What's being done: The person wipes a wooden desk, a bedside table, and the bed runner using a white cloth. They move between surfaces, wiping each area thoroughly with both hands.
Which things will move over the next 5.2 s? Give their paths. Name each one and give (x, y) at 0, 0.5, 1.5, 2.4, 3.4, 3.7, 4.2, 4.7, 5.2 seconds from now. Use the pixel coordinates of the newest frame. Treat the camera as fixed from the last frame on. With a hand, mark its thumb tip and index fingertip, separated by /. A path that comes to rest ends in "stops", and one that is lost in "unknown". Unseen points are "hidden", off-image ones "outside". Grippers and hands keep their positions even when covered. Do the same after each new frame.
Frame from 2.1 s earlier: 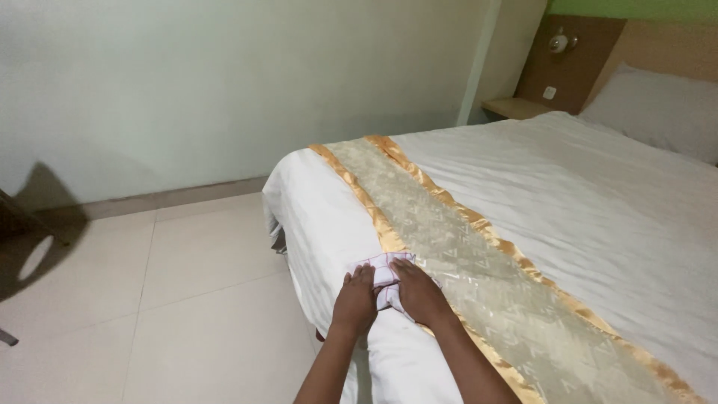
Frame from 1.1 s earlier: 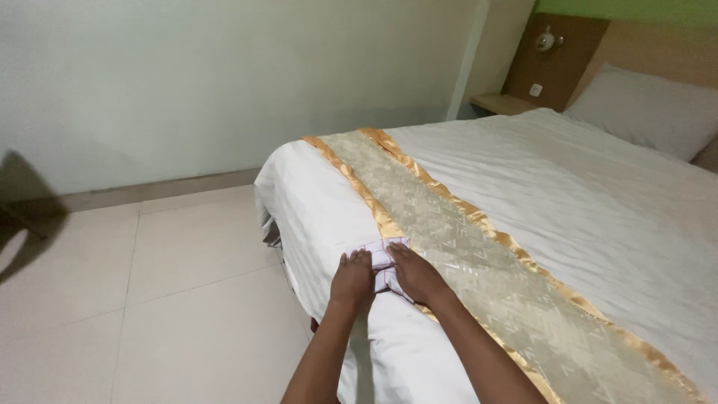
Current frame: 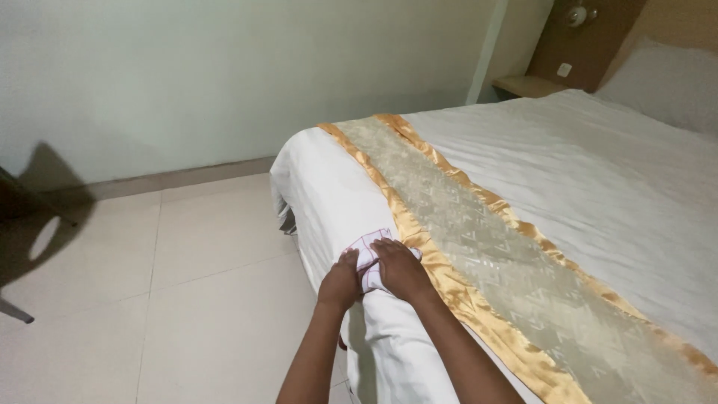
white cloth with pink checks: (375, 259) (373, 261) (371, 260) (325, 175) outside outside outside outside outside
left hand: (360, 271)/(354, 252) (361, 273)/(356, 253) (358, 270)/(354, 249) (309, 168)/(310, 154) outside outside outside outside outside
right hand: (382, 261)/(374, 247) (381, 263)/(373, 246) (383, 257)/(375, 242) (347, 165)/(332, 149) outside outside outside outside outside

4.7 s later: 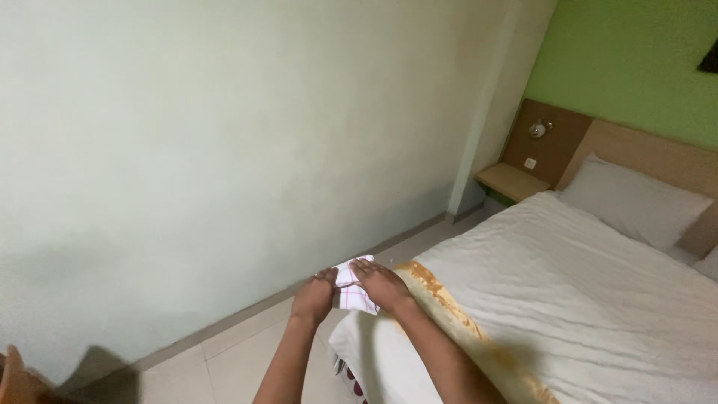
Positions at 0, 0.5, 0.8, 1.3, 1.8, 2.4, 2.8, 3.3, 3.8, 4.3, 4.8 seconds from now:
white cloth with pink checks: (353, 284) (355, 237) (357, 229) (354, 208) (369, 189) (387, 178) (387, 163) (416, 157) (446, 158) (470, 150) (495, 151)
left hand: (329, 287)/(333, 269) (338, 240)/(338, 226) (342, 231)/(340, 220) (342, 203)/(342, 193) (359, 188)/(361, 186) (382, 180)/(383, 172) (382, 162)/(384, 158) (413, 159)/(415, 155) (442, 159)/(444, 155) (469, 149)/(470, 146) (493, 149)/(494, 147)
right hand: (357, 283)/(353, 263) (357, 235)/(355, 219) (361, 227)/(359, 213) (361, 201)/(362, 198) (374, 184)/(376, 177) (393, 174)/(394, 165) (389, 161)/(395, 153) (417, 153)/(422, 143) (449, 155)/(455, 148) (473, 147)/(481, 142) (497, 147)/(504, 143)

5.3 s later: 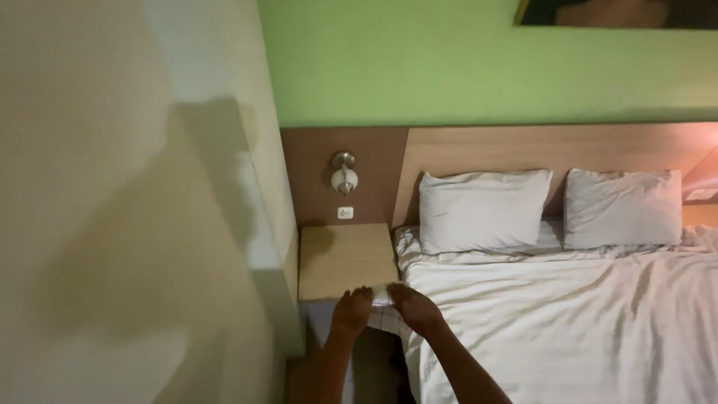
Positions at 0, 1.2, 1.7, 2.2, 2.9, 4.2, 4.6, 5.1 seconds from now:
white cloth with pink checks: (383, 307) (389, 271) (381, 280) (377, 284) (381, 285) (380, 277) (380, 272) (383, 259)
left hand: (364, 307)/(366, 294) (374, 274)/(377, 263) (372, 284)/(373, 272) (371, 287)/(371, 278) (380, 294)/(375, 279) (378, 281)/(374, 268) (378, 277)/(374, 263) (381, 263)/(377, 250)
right hand: (393, 305)/(388, 287) (399, 267)/(393, 256) (395, 281)/(387, 270) (384, 289)/(381, 280) (385, 292)/(387, 277) (379, 283)/(385, 272) (384, 276)/(385, 266) (385, 264)/(387, 254)

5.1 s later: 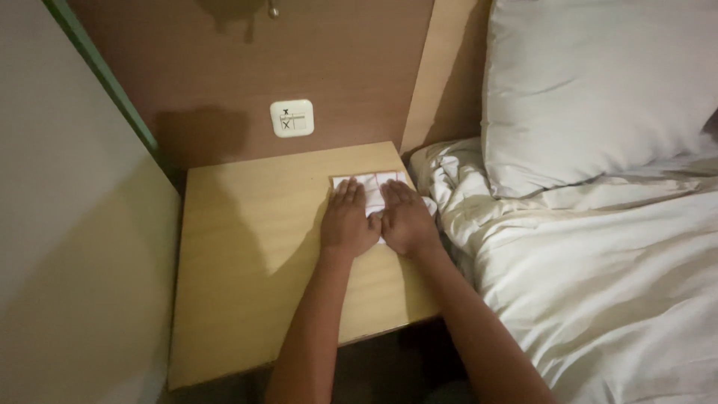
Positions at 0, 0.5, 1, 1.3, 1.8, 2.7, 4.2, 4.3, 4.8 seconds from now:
white cloth with pink checks: (376, 204) (375, 219) (376, 213) (377, 194) (377, 195) (381, 181) (379, 168) (379, 168) (373, 195)
left hand: (374, 214)/(357, 184) (376, 227)/(356, 198) (375, 223)/(357, 192) (378, 201)/(360, 174) (376, 202)/(359, 174) (380, 188)/(365, 164) (379, 174)/(359, 151) (380, 175)/(359, 154) (375, 206)/(353, 180)
right hand: (383, 215)/(385, 190) (388, 227)/(388, 200) (389, 221)/(387, 196) (390, 200)/(389, 177) (389, 199)/(389, 177) (390, 186)/(393, 165) (390, 173)/(389, 151) (391, 174)/(388, 154) (385, 201)/(383, 180)

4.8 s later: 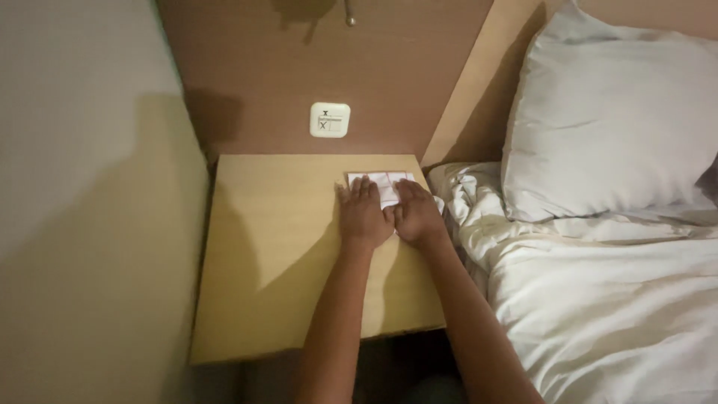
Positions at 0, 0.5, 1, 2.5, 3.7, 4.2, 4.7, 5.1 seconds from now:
white cloth with pink checks: (387, 199) (380, 195) (376, 186) (355, 189) (319, 186) (307, 224) (316, 272) (326, 270)
left hand: (388, 209)/(370, 182) (380, 205)/(361, 177) (375, 193)/(357, 168) (356, 200)/(335, 174) (320, 197)/(306, 169) (303, 239)/(292, 207) (312, 284)/(299, 249) (320, 283)/(307, 249)
right hand: (398, 206)/(398, 186) (393, 201)/(390, 180) (384, 194)/(389, 171) (364, 197)/(367, 174) (323, 196)/(324, 168) (311, 240)/(309, 207) (326, 293)/(319, 254) (334, 287)/(329, 252)

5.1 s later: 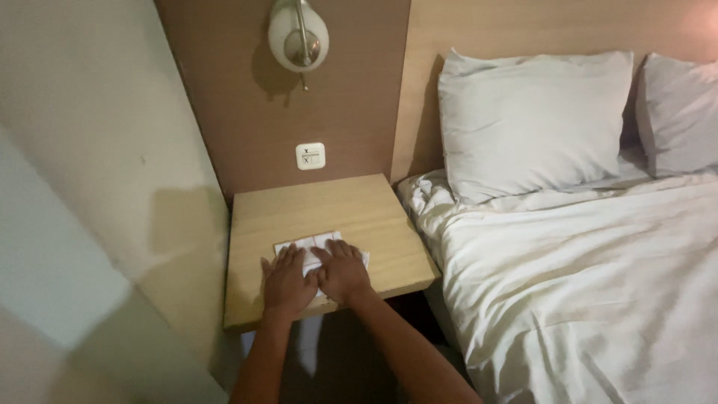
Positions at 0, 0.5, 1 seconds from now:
white cloth with pink checks: (314, 261) (336, 239) (351, 246)
left hand: (311, 273)/(300, 250) (334, 249)/(322, 229) (351, 257)/(339, 235)
right hand: (320, 270)/(315, 247) (343, 247)/(336, 226) (359, 255)/(353, 233)

